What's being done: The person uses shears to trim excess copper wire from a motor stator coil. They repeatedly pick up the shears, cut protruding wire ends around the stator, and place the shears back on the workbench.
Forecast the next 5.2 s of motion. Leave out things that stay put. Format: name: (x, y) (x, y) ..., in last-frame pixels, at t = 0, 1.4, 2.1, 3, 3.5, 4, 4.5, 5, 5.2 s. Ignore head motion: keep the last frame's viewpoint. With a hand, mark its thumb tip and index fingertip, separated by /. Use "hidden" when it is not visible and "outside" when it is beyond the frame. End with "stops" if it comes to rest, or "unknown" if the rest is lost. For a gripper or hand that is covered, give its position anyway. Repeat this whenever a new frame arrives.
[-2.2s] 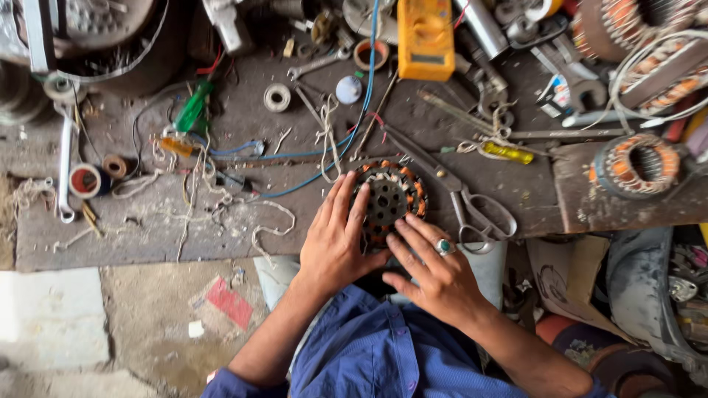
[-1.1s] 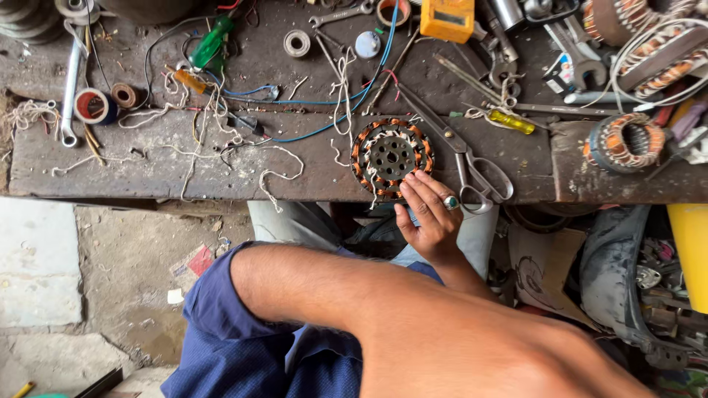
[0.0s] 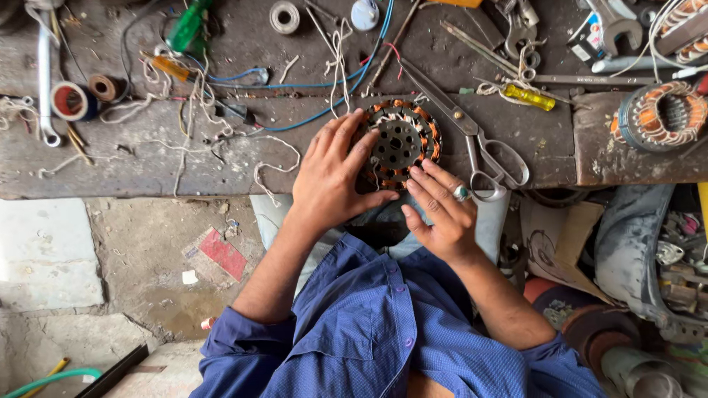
large metal shears: (466, 124) (510, 166) (435, 242) (426, 238) (438, 218) (439, 225) (422, 242) (410, 231) (406, 228)
left hand: (396, 195)/(374, 126) (370, 175)/(365, 166) (360, 165)/(355, 153) (369, 169)/(363, 161) (365, 167)/(359, 152) (366, 167)/(365, 161) (365, 172)/(353, 177) (368, 191)/(358, 186) (362, 183)/(353, 178)
right hand: (407, 201)/(411, 181) (514, 219)/(518, 207) (514, 298)/(433, 272) (502, 284)/(433, 270) (501, 281)/(437, 259) (507, 284)/(439, 263) (494, 292)/(427, 273) (476, 288)/(418, 271) (472, 282)/(414, 270)

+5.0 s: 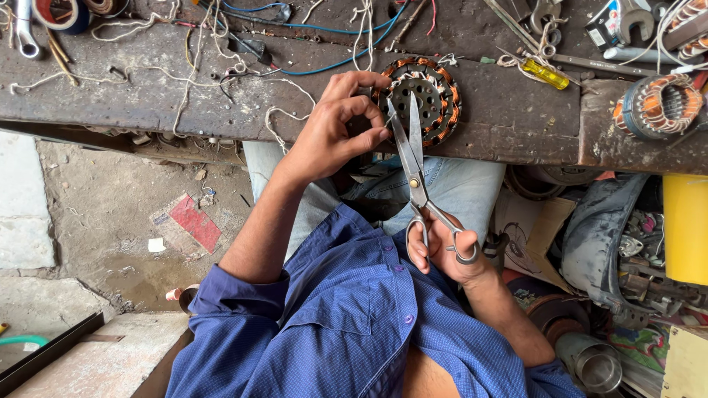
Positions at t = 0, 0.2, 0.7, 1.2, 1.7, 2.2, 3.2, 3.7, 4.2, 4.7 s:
large metal shears: (416, 187) (412, 184) (405, 172) (390, 166) (384, 167) (445, 168) (577, 79) (565, 87) (574, 92) (575, 95)
left hand: (384, 135)/(374, 130) (378, 127)/(369, 122) (387, 156)/(379, 168) (368, 147)/(363, 162) (362, 149)/(359, 161) (273, 85)/(236, 35) (410, 84)/(405, 80) (400, 117)/(398, 110) (394, 119)/(385, 116) (391, 115)/(384, 112)
right hand: (481, 238)/(419, 229) (476, 233)/(414, 227) (463, 215)/(411, 224) (447, 206)/(394, 220) (435, 210)/(387, 221) (488, 221)/(437, 224) (566, 158)/(533, 128) (556, 168)/(527, 133) (556, 174)/(530, 139) (552, 179)/(528, 140)

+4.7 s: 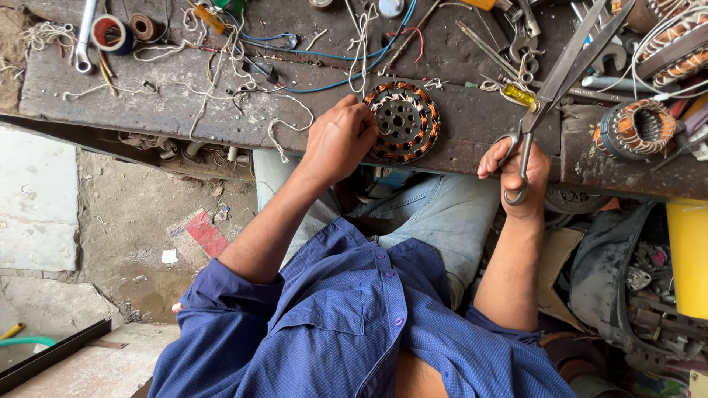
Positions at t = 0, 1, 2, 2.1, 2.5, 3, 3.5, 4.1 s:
left hand: (374, 129)/(368, 127) (368, 131)/(362, 127) (371, 125)/(365, 122) (367, 115)/(361, 113) (369, 125)/(368, 119) (371, 128)/(366, 119) (370, 121)/(365, 113) (373, 120)/(369, 118)

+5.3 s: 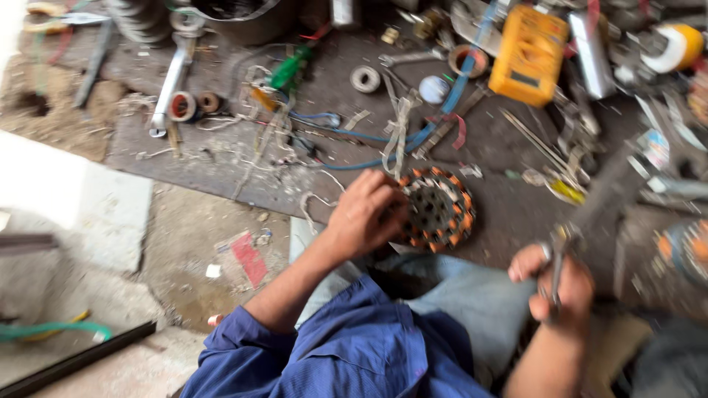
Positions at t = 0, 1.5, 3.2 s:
large metal shears: (564, 235) (553, 226) (557, 242)
flat round copper-wound stator: (433, 209) (418, 242) (419, 240)
left hand: (400, 214)/(399, 203) (400, 250)/(397, 230) (403, 120)/(392, 115)
right hand: (541, 315)/(530, 269) (541, 303)/(525, 266) (547, 327)/(522, 288)

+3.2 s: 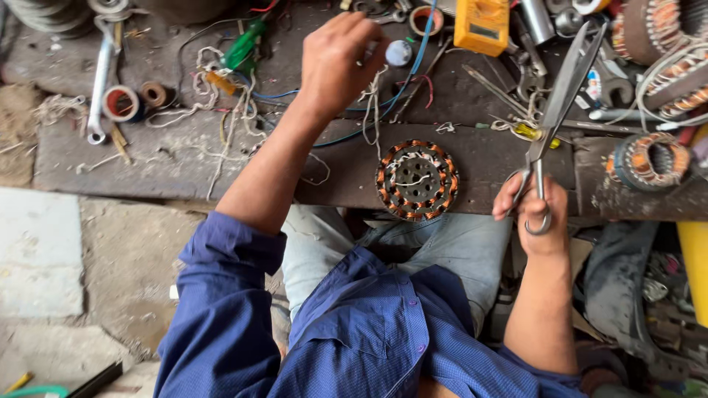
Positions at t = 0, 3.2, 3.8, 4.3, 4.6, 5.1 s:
large metal shears: (539, 145) (465, 230) (460, 222) (517, 165) (510, 158) (495, 143)
right hand: (544, 215)/(511, 196) (499, 281)/(511, 287) (494, 268)/(506, 276) (509, 206)/(520, 201) (516, 201)/(527, 170) (539, 158)/(550, 161)

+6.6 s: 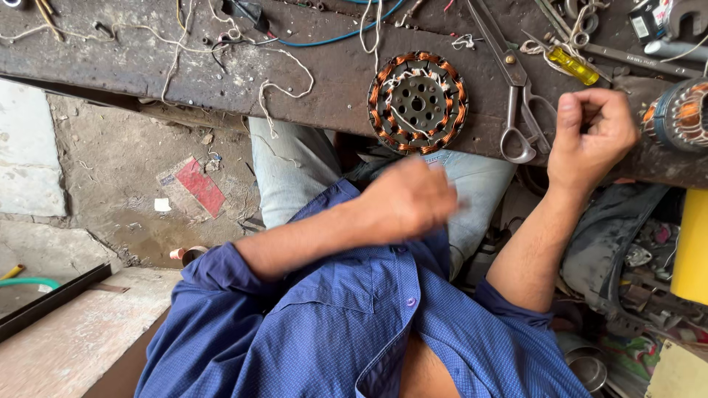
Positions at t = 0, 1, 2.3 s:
left hand: (441, 206)/(444, 195) (385, 108)/(384, 89) (385, 90)/(380, 85)

